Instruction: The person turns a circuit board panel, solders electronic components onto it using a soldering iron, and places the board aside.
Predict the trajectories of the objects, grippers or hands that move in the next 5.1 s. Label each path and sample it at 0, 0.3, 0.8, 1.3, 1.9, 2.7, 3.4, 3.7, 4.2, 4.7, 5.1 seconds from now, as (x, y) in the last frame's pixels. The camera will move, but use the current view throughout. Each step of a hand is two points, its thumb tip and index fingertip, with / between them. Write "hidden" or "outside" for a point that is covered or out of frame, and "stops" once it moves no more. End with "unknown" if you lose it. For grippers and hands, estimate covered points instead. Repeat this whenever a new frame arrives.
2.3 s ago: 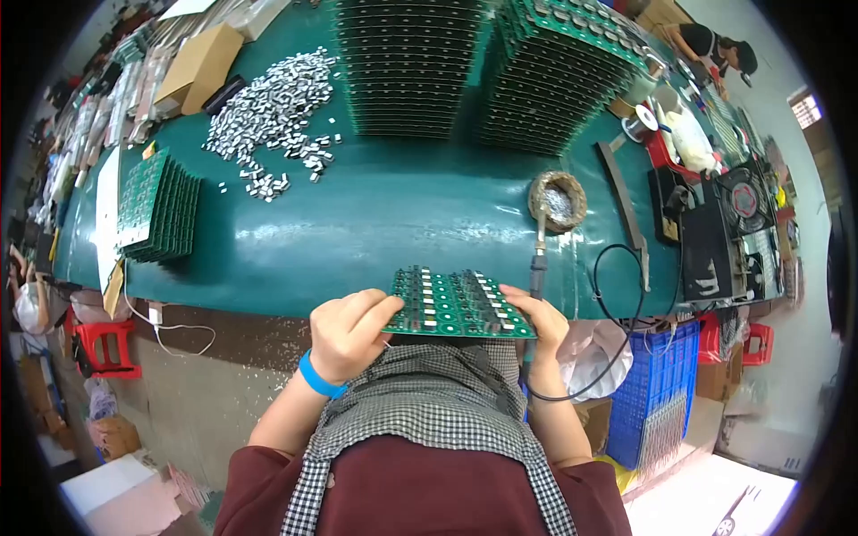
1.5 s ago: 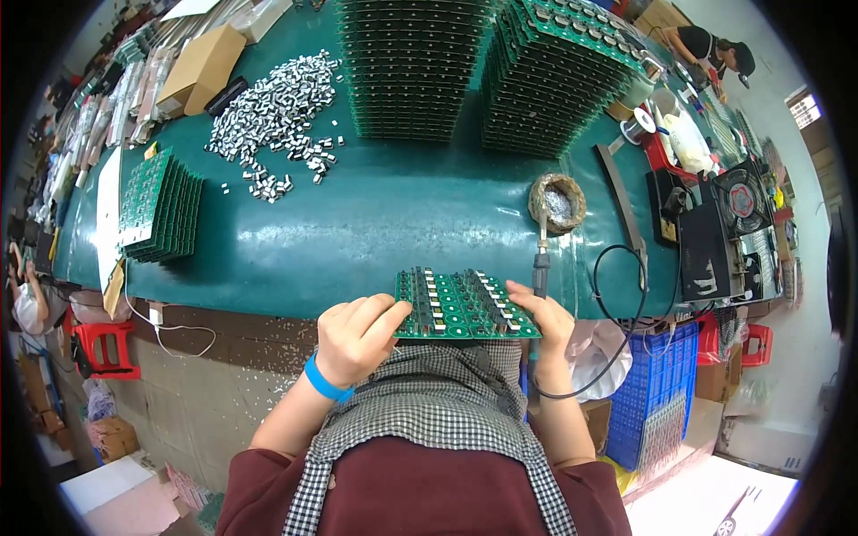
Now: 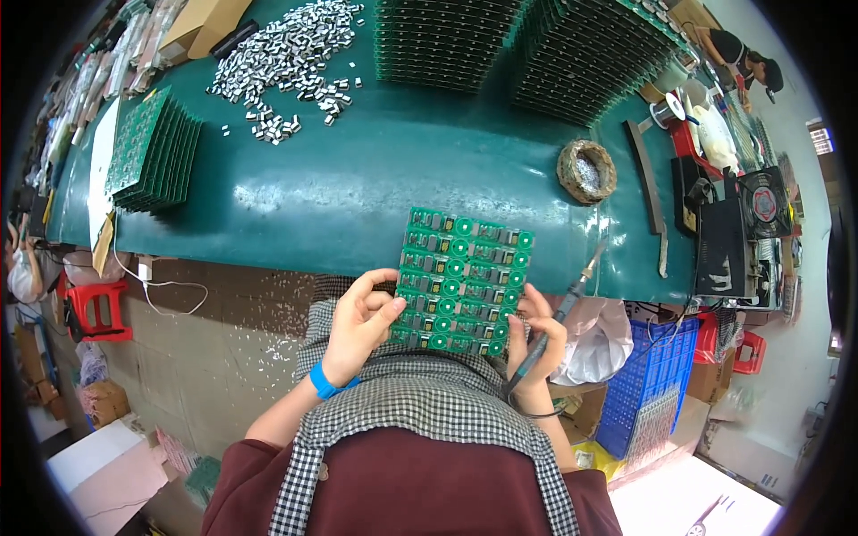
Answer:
green circuit board panel: (460, 283) (464, 263) (485, 284) (479, 295) (475, 274) (467, 273) (458, 261) (457, 260) (465, 272) (463, 279) (453, 258)
soldering iron: (563, 311) (591, 295) (599, 223) (553, 199) (593, 212) (507, 219) (594, 240) (573, 258) (548, 222) (504, 204) (602, 218)
left hand: (399, 299)/(398, 283) (400, 263)/(419, 236) (427, 271)/(451, 255) (432, 281)/(454, 273) (408, 254)/(439, 250) (412, 260)/(441, 254) (387, 243)/(420, 242) (388, 242)/(419, 243) (404, 260)/(428, 253) (409, 266)/(435, 257) (386, 240)/(415, 235)
right hand: (511, 314)/(531, 320) (520, 308)/(547, 314) (528, 262)/(552, 263) (508, 250)/(522, 247) (546, 248)/(556, 240) (468, 270)/(474, 259) (552, 258)/(565, 252) (525, 281)/(539, 277) (491, 262)/(506, 249) (479, 259)/(474, 238) (547, 239)/(561, 235)

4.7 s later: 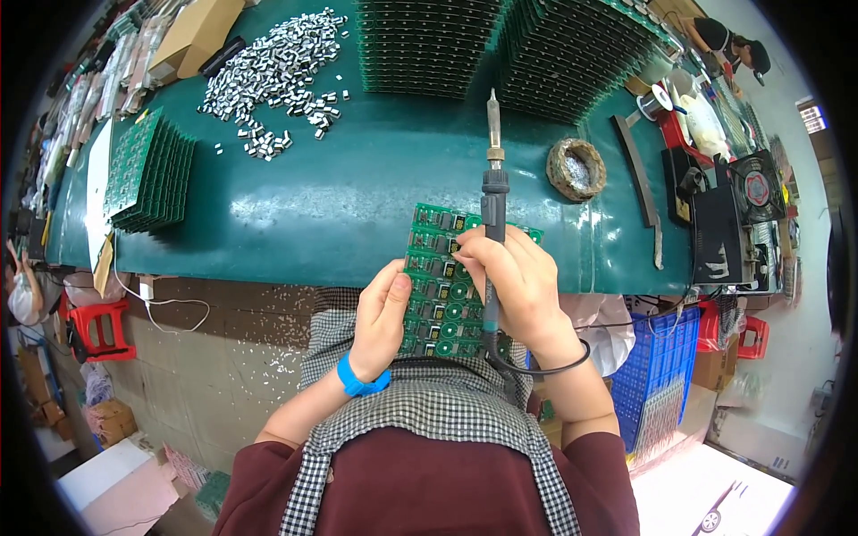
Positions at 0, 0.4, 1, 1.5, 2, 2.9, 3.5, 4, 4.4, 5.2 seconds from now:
green circuit board panel: (457, 284) (447, 264) (441, 257) (437, 261) (453, 283) (433, 260) (442, 270) (436, 268) (440, 274) (428, 261)
soldering iron: (493, 208) (591, 215) (565, 252) (562, 259) (565, 216) (553, 245) (542, 232) (561, 231) (542, 237) (555, 260)
left hand: (404, 274)/(429, 264) (381, 250)/(409, 243) (369, 241)/(397, 235) (363, 247)/(390, 241) (374, 263)/(400, 256) (359, 240)/(387, 235) (367, 251)/(393, 247) (358, 248)/(386, 246) (364, 255)/(390, 251) (358, 242)/(385, 236)
right hand: (472, 264)/(465, 243) (538, 239)/(551, 235) (510, 283)/(528, 276) (509, 284)/(528, 280) (519, 248)/(540, 238) (502, 270)/(518, 262) (496, 269)/(513, 262) (502, 270)/(525, 261) (490, 275)/(513, 271) (495, 285)/(516, 283)

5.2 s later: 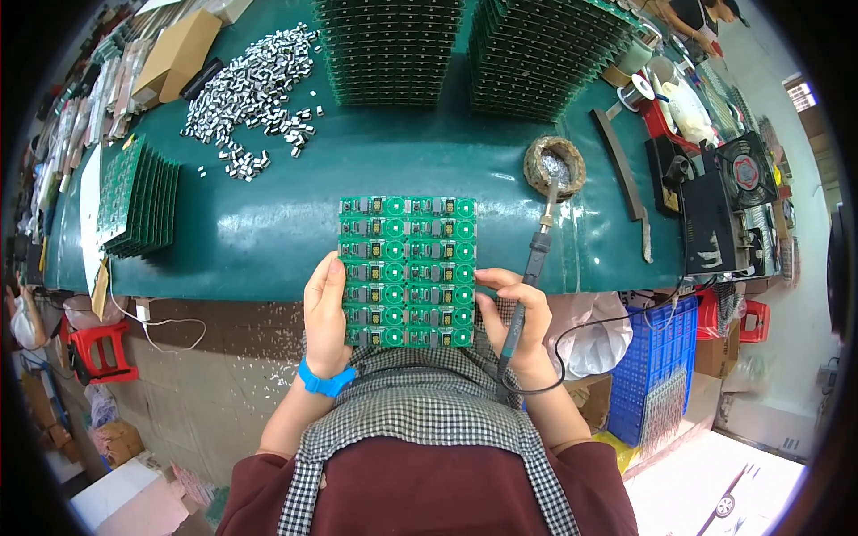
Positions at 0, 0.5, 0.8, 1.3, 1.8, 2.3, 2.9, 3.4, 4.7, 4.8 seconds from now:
green circuit board panel: (406, 272) (411, 271) (414, 270) (425, 272) (427, 269) (427, 272) (423, 270) (422, 270) (416, 287) (415, 287)
soldering iron: (535, 263) (537, 262) (538, 261) (550, 246) (548, 244) (548, 245) (525, 219) (497, 215) stops
left hand: (336, 257)/(363, 250) (340, 256)/(363, 247) (343, 259)/(340, 225) (350, 259)/(366, 254) (344, 267)/(350, 256) (352, 285)/(350, 275) (352, 284)/(354, 267) (351, 284)/(354, 267) (352, 314)/(352, 293) (352, 314)/(351, 293)
right hand: (476, 291)/(495, 289) (478, 292)/(498, 290) (480, 291)/(501, 287) (494, 277)/(520, 270) (495, 274)/(520, 269) (494, 278)/(519, 271) (485, 260)/(499, 238) (474, 261)/(473, 231) (479, 251)/(483, 233) (478, 251)/(482, 233)

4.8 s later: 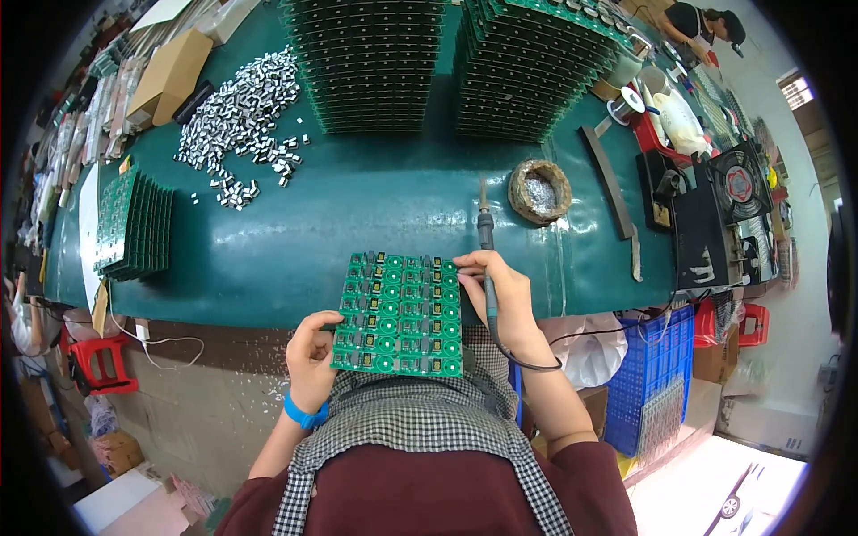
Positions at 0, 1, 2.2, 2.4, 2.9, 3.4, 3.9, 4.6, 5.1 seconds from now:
green circuit board panel: (401, 315) (383, 325) (398, 323) (401, 325) (399, 322) (410, 313) (427, 305) (423, 304) (414, 316)
soldering iron: (487, 241) (519, 244) (520, 228) (504, 230) (509, 232) (530, 283) (536, 263) (533, 264) (559, 260)
left hand: (341, 340)/(339, 320) (301, 298)/(331, 276) (324, 293)/(354, 281) (327, 294)/(356, 284) (325, 291)/(354, 281) (340, 279)/(355, 264) (354, 298)/(364, 276) (359, 295)/(363, 271) (345, 301)/(343, 291)
right hand: (463, 278)/(466, 260) (463, 295)/(479, 274) (469, 285)/(485, 259) (460, 284)/(477, 257) (467, 275)/(486, 252) (474, 306)/(487, 305) (483, 292)/(512, 283) (482, 294)/(509, 285) (495, 291)/(530, 269)

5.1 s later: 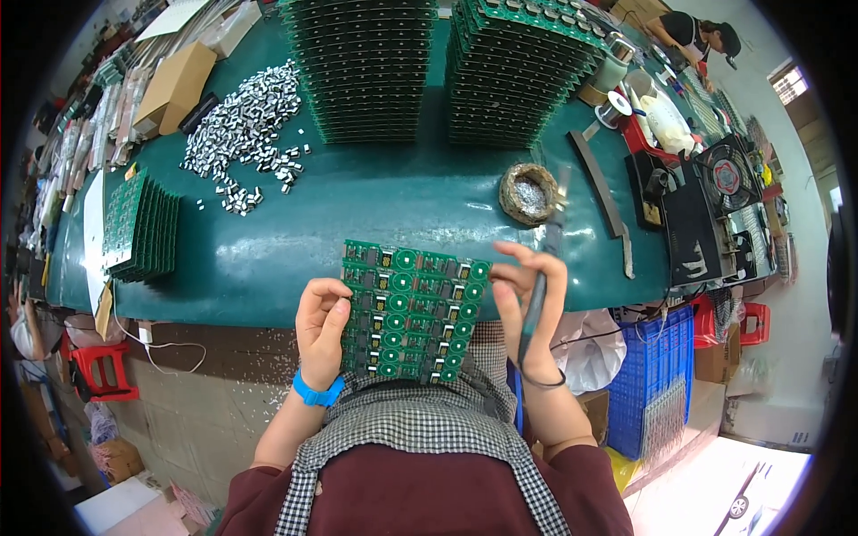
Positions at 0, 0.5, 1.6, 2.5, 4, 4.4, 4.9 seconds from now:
green circuit board panel: (410, 312) (416, 317) (420, 297) (438, 304) (411, 312) stops
soldering iron: (547, 255) (531, 233) (527, 260) (532, 255) (480, 253) (478, 253) (492, 254)
left hand: (344, 298)/(342, 288) (356, 314)/(356, 305) (354, 294)/(358, 272) (362, 305)/(364, 278) (355, 309)/(359, 293) stops
right hand: (487, 287)/(519, 264) (471, 275)/(497, 254) (482, 287)/(500, 283) (487, 287)/(508, 277) (462, 295)/(457, 269) (462, 293)/(457, 270) (460, 291)/(469, 268)

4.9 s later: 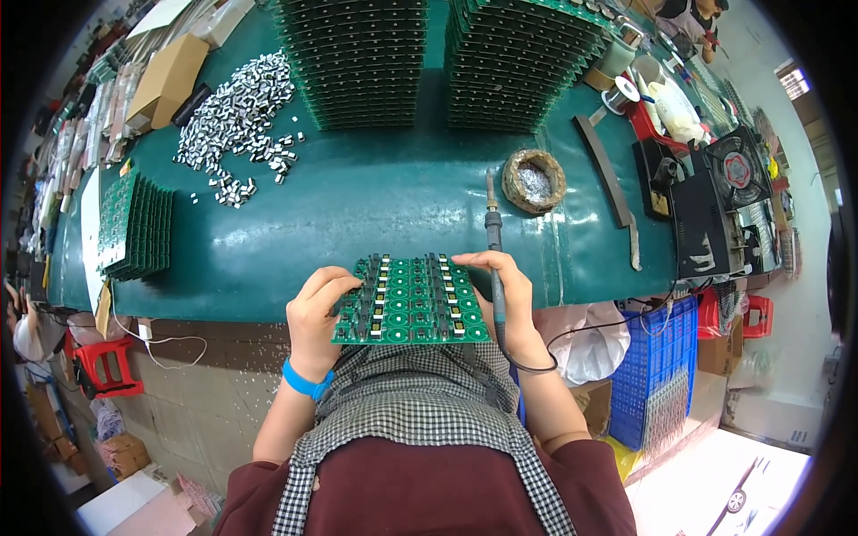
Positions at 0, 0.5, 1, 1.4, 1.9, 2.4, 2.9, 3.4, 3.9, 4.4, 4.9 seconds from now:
green circuit board panel: (410, 300) (412, 294) (413, 264) (438, 254) stops
soldering iron: (495, 244) (507, 245) (534, 249) (538, 261) (541, 245) (510, 259) (506, 262) (497, 259) (492, 260) (506, 275) (496, 274)
thin solder wire: hidden hidden hidden hidden (325, 258) (346, 256) (347, 260) (349, 261) (351, 264) (351, 272) (352, 276)
left hand: (353, 299)/(354, 284) (351, 296)/(355, 277) (359, 274)/(355, 277) (286, 270)/(293, 275) (425, 220)/(425, 212) (428, 223)/(433, 212) (426, 227)/(429, 216) (428, 229)/(431, 218) (432, 229)/(434, 219) (428, 244)/(433, 230) (430, 246)/(435, 230)
right hand: (462, 282)/(470, 259) (471, 280)/(482, 262) (474, 281)/(497, 262) (494, 294)/(509, 280) (545, 286)/(552, 259) (515, 276)/(520, 257) (514, 275)/(518, 259) (503, 270)/(509, 255) (500, 273)/(505, 258) (515, 285)/(520, 271) (506, 287)/(508, 273)

